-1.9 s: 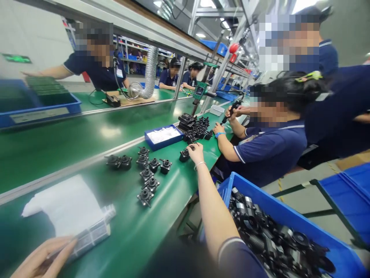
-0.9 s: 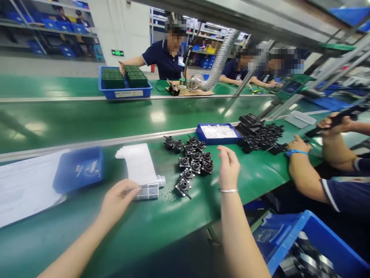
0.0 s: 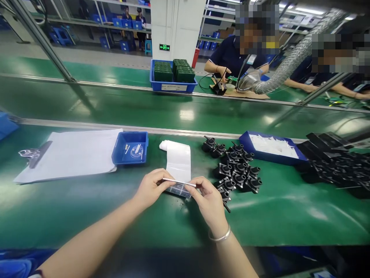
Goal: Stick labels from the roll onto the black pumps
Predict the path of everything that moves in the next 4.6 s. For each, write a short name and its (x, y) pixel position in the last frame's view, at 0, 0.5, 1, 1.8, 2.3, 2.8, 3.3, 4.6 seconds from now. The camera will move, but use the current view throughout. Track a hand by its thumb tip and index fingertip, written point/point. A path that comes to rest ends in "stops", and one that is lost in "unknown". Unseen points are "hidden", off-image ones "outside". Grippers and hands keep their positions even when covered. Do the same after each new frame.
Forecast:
white label roll strip: (178, 170) (173, 164) (173, 164) (172, 165) (172, 163) (174, 163) (174, 159) (166, 165)
black pump: (223, 198) (223, 198) (223, 198) (223, 198) (223, 198) (223, 198) (223, 198) (213, 198)
small silver label: hidden hidden hidden hidden hidden (185, 183) (170, 179) (248, 218)
left hand: (175, 182)/(174, 185) (165, 171)/(164, 172) (166, 169)/(162, 177) (167, 169)/(162, 176) (169, 173)/(167, 179) (171, 176)/(171, 177) (168, 175)/(170, 175) (229, 210)/(217, 192)
right hand: (187, 185)/(189, 186) (177, 172)/(178, 173) (179, 170)/(181, 177) unknown

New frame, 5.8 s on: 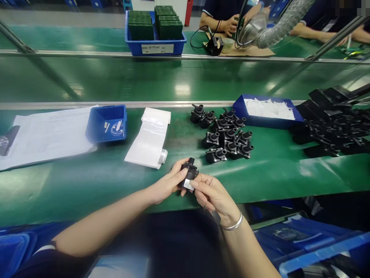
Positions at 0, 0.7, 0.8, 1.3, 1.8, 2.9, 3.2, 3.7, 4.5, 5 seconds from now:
black pump: (189, 173) (189, 172) (190, 173) (189, 172) (186, 170) (175, 151) stops
black pump: (216, 155) (216, 155) (216, 155) (216, 155) (216, 155) (216, 155) (216, 155) (202, 169) (188, 174) (189, 172)
small silver label: hidden hidden hidden hidden (208, 207) (234, 189) (244, 190) (238, 194) (204, 185) (206, 184)
left hand: (187, 168)/(192, 160) (189, 170)/(192, 160) (189, 171)/(192, 160) (191, 176)/(191, 161) (192, 178)/(189, 159) (183, 162)/(178, 141) (221, 174)/(214, 150) (215, 179)/(206, 160) (205, 186)/(197, 170) (205, 185)/(198, 168)
right hand: (192, 180)/(198, 190) (192, 180)/(196, 189) (192, 180)/(196, 188) (192, 179)/(197, 188) (204, 179)/(198, 177) (243, 190)/(239, 181) (253, 195)/(250, 186) (245, 199)/(242, 190) (209, 184)/(209, 178) (212, 185)/(212, 191)

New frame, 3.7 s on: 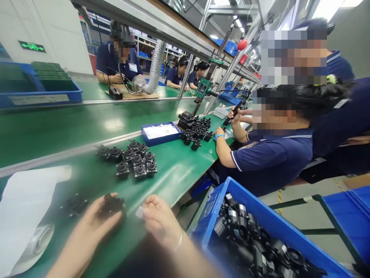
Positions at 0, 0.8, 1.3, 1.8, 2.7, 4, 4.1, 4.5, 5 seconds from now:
black pump: (111, 208) (91, 226) (90, 224) (102, 226) (101, 225) (104, 225) (103, 224) (103, 224) (93, 226)
small silver label: (140, 212) (109, 227) (114, 223) (119, 226) (105, 234) (102, 240) (102, 240) (104, 239) (87, 240)
left hand: (118, 213)/(114, 197) (108, 229)/(101, 215) (106, 227)/(101, 212) (96, 221)/(108, 213) (94, 224)/(107, 213) (95, 224)/(106, 212) (95, 224)/(106, 212) (101, 229)/(107, 213) (104, 230)/(100, 216)
right hand: (142, 214)/(146, 205) (111, 223)/(117, 214) (118, 220)/(123, 226) (123, 222)/(127, 229) (110, 228)/(117, 236) (107, 232)/(114, 241) (107, 233)/(114, 241) (106, 232)/(115, 240) (122, 216)/(127, 224)

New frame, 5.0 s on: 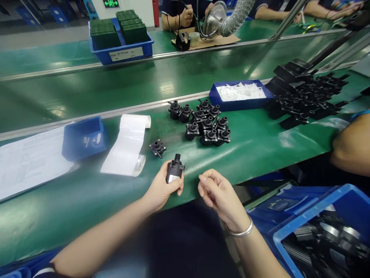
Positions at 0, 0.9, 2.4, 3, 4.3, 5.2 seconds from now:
black pump: (175, 171) (176, 172) (151, 154) stops
black pump: (192, 130) (192, 130) (177, 169) (175, 170) (171, 167) (172, 167)
small silver label: hidden hidden (211, 177) (207, 176) (188, 170) (189, 179)
left hand: (186, 179)/(179, 165) (181, 177)/(180, 164) (196, 178)/(181, 161) (188, 178)/(182, 159) (186, 177)/(178, 156) (188, 178)/(179, 157)
right hand: (201, 174)/(203, 182) (207, 167)/(208, 176) (218, 179)/(222, 169) (211, 180)/(213, 170) (200, 176)/(199, 170) (193, 179)/(193, 180)

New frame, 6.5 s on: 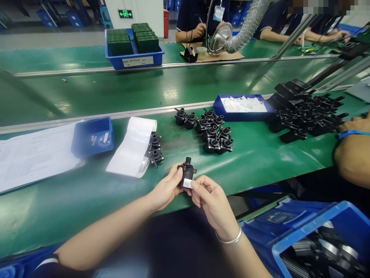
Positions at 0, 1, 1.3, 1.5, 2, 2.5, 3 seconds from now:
black pump: (187, 174) (188, 174) (188, 174) (188, 174) (187, 173) (187, 172) (193, 163)
left hand: (183, 168)/(189, 166) (185, 169)/(189, 165) (186, 171)/(189, 166) (186, 171)/(189, 167) (192, 179)/(188, 165) (185, 169)/(189, 168) (179, 176)/(184, 153)
right hand: (194, 182)/(196, 190) (193, 182)/(197, 190) (193, 182)/(197, 190) (194, 182)/(197, 190) (198, 179)/(199, 186) (197, 178)/(195, 172) (185, 165)/(192, 153)

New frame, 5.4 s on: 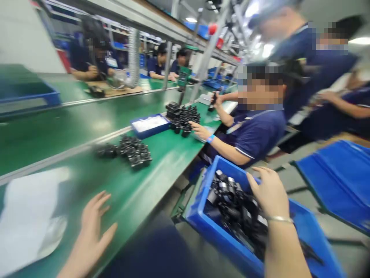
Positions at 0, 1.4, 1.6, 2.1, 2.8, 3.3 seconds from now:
white label roll strip: (32, 220) (53, 202) (57, 201) (59, 203) (62, 207) (68, 208)
right hand: (243, 174)/(244, 169) (43, 225)/(37, 213) (52, 209)/(53, 206) (49, 214)/(54, 203) (56, 218)/(59, 207) outside

